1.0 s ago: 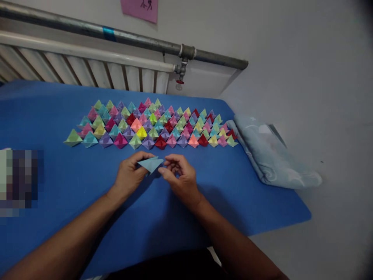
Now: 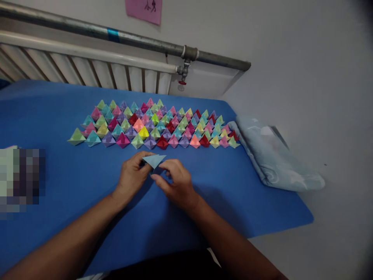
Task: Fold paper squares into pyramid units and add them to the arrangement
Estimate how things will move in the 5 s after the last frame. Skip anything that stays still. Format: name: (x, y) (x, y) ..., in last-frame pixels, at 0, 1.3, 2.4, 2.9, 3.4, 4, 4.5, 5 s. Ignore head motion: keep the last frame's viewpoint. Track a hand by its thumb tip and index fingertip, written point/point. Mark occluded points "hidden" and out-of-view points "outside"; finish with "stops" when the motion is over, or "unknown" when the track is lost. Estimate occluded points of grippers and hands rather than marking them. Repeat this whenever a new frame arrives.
light blue folded origami paper: (154, 161) (161, 165) (159, 171) (157, 167) (153, 166) (154, 178) (154, 188) (155, 189)
left hand: (152, 162)/(157, 158) (156, 165)/(160, 160) (162, 163)/(158, 161) (157, 157)/(155, 163) (154, 156)/(150, 159) (159, 165)/(154, 168) (154, 177)/(153, 181) (151, 184)/(155, 186)
right hand: (155, 175)/(157, 168) (170, 166)/(159, 161) (163, 165)/(167, 158) (152, 173)/(153, 178) (152, 175)/(155, 181) (158, 171)/(161, 163) (160, 182)/(155, 184) (163, 188)/(152, 185)

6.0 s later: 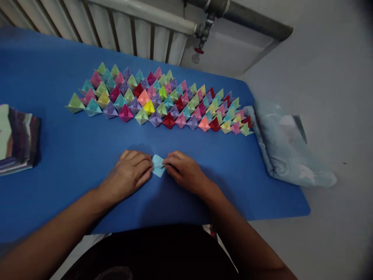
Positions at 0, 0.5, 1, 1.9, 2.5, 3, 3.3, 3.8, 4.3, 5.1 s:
light blue folded origami paper: (159, 166) (158, 166) (157, 167) (158, 167) (161, 157) (166, 155) (163, 160) (161, 166) (163, 163) (162, 163)
left hand: (152, 168)/(154, 167) (154, 162)/(150, 165) (153, 162)/(157, 161) (153, 162)/(158, 161) (162, 161)/(150, 159) (164, 159)/(160, 157) (159, 158)/(160, 159) (154, 170)/(160, 166) (156, 167)/(156, 165) (158, 159)/(156, 159)
right hand: (165, 165)/(160, 167) (165, 162)/(163, 162) (164, 163)/(160, 162) (170, 164)/(162, 160) (169, 158)/(171, 150) (167, 159)/(168, 161) (168, 162)/(163, 161) (168, 172)/(162, 167) (168, 170)/(167, 170) (169, 165)/(166, 163)

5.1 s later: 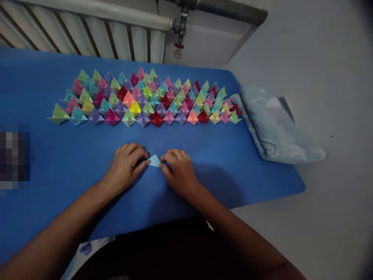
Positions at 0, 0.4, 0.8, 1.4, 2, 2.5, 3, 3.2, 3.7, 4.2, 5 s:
light blue folded origami paper: (154, 161) (153, 161) (153, 161) (158, 163) (158, 156) (136, 140) (140, 138) (141, 138) (141, 135) (140, 134) (139, 143)
left hand: (149, 159)/(148, 158) (140, 171)/(150, 162) (136, 173)/(147, 164) (151, 163)/(157, 163) (153, 158)/(159, 159) (136, 140)/(142, 136) (139, 136)/(140, 134) (140, 137)/(140, 134) (139, 135)/(140, 133) (139, 136)/(135, 129) (138, 134)/(137, 139)
right hand: (161, 163)/(158, 162) (163, 169)/(155, 162) (164, 170)/(157, 163) (168, 167)/(162, 159) (171, 164)/(165, 157) (153, 134)/(150, 131) (139, 143)/(140, 136) (145, 139)/(141, 135) (148, 136)/(143, 135) (139, 139)/(145, 140) (138, 148)/(146, 153)

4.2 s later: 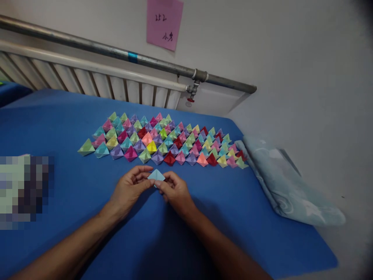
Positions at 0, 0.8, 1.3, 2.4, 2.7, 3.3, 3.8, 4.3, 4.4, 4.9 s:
light blue folded origami paper: (156, 176) (154, 185) (164, 212) (164, 223) stops
left hand: (157, 179)/(152, 169) (156, 178)/(153, 181) (171, 204)/(165, 205) (157, 236)/(165, 229) (160, 234)/(165, 227) (158, 231)/(163, 227) (163, 223)/(159, 224) (162, 216)/(157, 219) (162, 217)/(162, 215) (156, 232)/(165, 218)
right hand: (156, 181)/(159, 182) (152, 189)/(159, 195) (165, 210)/(169, 200) (174, 230)/(162, 225) (171, 232)/(162, 224) (170, 228)/(165, 224) (168, 220)/(168, 222) (167, 216)/(169, 218) (167, 215)/(170, 218) (168, 219)/(172, 221)

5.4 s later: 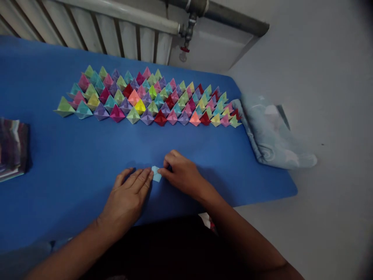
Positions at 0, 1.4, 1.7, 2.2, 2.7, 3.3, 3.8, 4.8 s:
light blue folded origami paper: (156, 173) (154, 174) (154, 176) (149, 183) (156, 176) (159, 173) stops
left hand: (143, 185)/(155, 173) (145, 181)/(153, 176) (154, 166)/(156, 167) (143, 178)/(147, 179) (154, 179)/(148, 170) (156, 177)/(154, 178) (153, 176)/(154, 177) (155, 175)/(151, 179)
right hand: (160, 168)/(166, 170) (155, 170)/(161, 170) (158, 172)/(161, 169) (166, 177)/(166, 178) (153, 182)/(158, 179) (159, 175)/(159, 177) (159, 175)/(156, 175) (161, 171)/(163, 175)

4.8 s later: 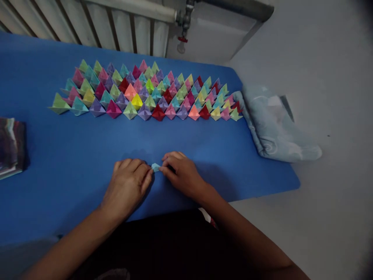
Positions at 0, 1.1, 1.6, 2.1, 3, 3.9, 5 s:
left hand: (153, 170)/(150, 174) (152, 169)/(152, 175) (151, 168)/(147, 175) (153, 173)/(157, 171) (145, 181)/(156, 172) (139, 182)/(153, 175) (141, 183)/(151, 175)
right hand: (160, 166)/(162, 170) (161, 167)/(161, 170) (161, 164)/(162, 169) (159, 164)/(162, 168) (159, 166)/(157, 168) (156, 169)/(154, 168) (165, 166)/(163, 167)

